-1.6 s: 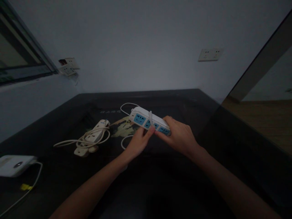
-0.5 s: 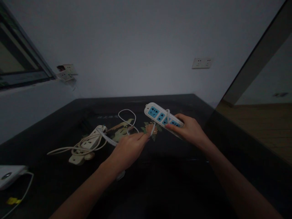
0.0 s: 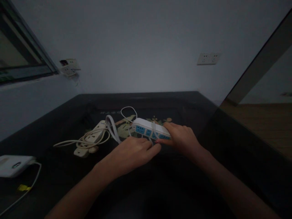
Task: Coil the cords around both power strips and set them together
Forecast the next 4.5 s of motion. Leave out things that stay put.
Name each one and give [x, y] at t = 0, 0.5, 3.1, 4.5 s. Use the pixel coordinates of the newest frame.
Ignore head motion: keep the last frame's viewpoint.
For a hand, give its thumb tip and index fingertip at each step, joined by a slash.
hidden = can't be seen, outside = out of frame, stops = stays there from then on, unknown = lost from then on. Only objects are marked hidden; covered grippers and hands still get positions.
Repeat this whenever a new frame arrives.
white corded power strip with blue sockets: [154, 130] [157, 154] hidden [165, 123]
left hand: [149, 150]/[155, 149] [153, 164]/[147, 156] [213, 137]/[200, 134] unknown
right hand: [157, 139]/[164, 130] [161, 164]/[161, 148] unknown

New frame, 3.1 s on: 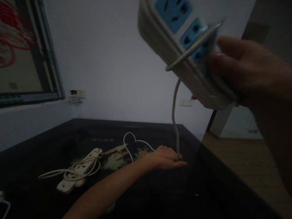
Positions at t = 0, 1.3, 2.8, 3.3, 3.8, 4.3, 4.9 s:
white corded power strip with blue sockets: [194, 52] [152, 153] [151, 178] [150, 159] [148, 155] [136, 150] [136, 147]
right hand: [209, 70]/[196, 71] [156, 160]/[156, 154] [159, 197]/[155, 176] [154, 164]/[152, 146] [150, 160]/[148, 143] [139, 153]/[140, 140] [140, 149]/[141, 140]

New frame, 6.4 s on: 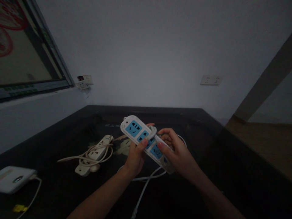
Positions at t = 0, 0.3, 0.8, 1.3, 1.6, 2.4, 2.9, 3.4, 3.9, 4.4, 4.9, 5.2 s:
white corded power strip with blue sockets: [148, 142] [147, 142] [153, 144] [154, 140] [156, 136] [192, 118] [213, 117] outside [224, 137] [193, 187] [187, 207] [192, 206]
left hand: [148, 138]/[148, 125] [148, 137]/[150, 126] [156, 145]/[157, 125] [155, 141]/[154, 133] [158, 142]/[158, 134] [146, 146]/[147, 144] [150, 149]/[150, 147] [167, 133]/[159, 132] [203, 150]/[185, 140] [189, 127]/[171, 123] [177, 124]/[171, 120] [169, 132]/[168, 132]
right hand: [157, 142]/[157, 136] [156, 146]/[154, 148] [158, 149]/[150, 141] [156, 147]/[158, 131] [159, 144]/[160, 127] [193, 121]/[197, 111] [212, 120]/[218, 110] outside [217, 139]/[217, 126] [192, 186]/[181, 162] outside/[179, 182] outside/[205, 199]

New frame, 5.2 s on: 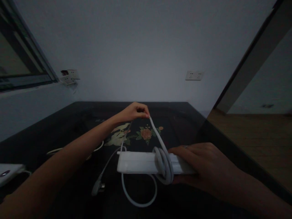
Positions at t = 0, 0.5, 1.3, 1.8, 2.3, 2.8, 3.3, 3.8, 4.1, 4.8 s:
white corded power strip with blue sockets: [161, 165] [168, 123] [169, 108] [167, 108] [173, 113] [176, 119] [174, 122] [167, 123] [162, 121] [182, 124]
left hand: [149, 118]/[148, 118] [157, 132]/[157, 139] [128, 176]/[132, 169] [134, 152]/[137, 155] [118, 116]/[120, 118] [120, 111]/[121, 110] [121, 119]/[121, 118] unknown
right hand: [171, 178]/[168, 158] [173, 138]/[168, 113] [169, 117]/[169, 103] [169, 115]/[171, 105] [175, 120]/[177, 110] [179, 128]/[180, 115] [178, 132]/[177, 116] [171, 133]/[170, 118] [166, 131]/[165, 116] [182, 126]/[181, 123]

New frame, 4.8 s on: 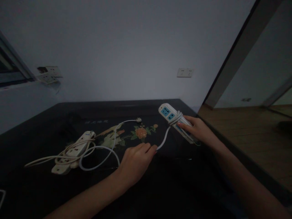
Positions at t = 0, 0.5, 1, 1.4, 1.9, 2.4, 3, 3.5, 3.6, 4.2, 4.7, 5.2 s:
white corded power strip with blue sockets: [177, 121] [161, 155] [151, 167] [150, 170] [154, 173] [156, 142] [185, 112] [175, 135] [165, 145] [150, 175] [149, 182] [148, 175]
left hand: [153, 151]/[155, 149] [159, 150]/[155, 149] [155, 158]/[156, 159] [150, 150]/[151, 150] [156, 150]/[159, 154] [157, 145]/[160, 138] [139, 138]/[144, 134] [148, 157]/[145, 158] [151, 155]/[148, 158] [157, 162]/[151, 157] [147, 148]/[143, 147] [143, 142]/[140, 143]
right hand: [178, 123]/[176, 119] [165, 159]/[167, 152] [156, 177]/[158, 163] [155, 182]/[156, 165] [162, 191]/[160, 160] [159, 157]/[161, 134] [186, 114]/[188, 111] [176, 134]/[178, 135] [167, 146]/[170, 144] [152, 176]/[150, 165] [155, 184]/[143, 171] [160, 198]/[143, 165]

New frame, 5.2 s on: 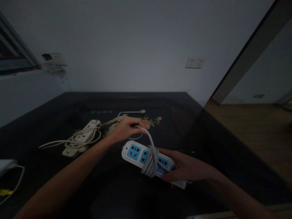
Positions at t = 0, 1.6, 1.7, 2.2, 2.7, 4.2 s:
white corded power strip with blue sockets: [153, 162] [156, 118] [157, 110] [161, 30] [242, 7] [155, 165]
right hand: [164, 184]/[148, 153] [165, 155]/[157, 107] [167, 142]/[158, 98] [166, 55]/[163, 47] [226, 37]/[226, 36] [166, 173]/[152, 144]

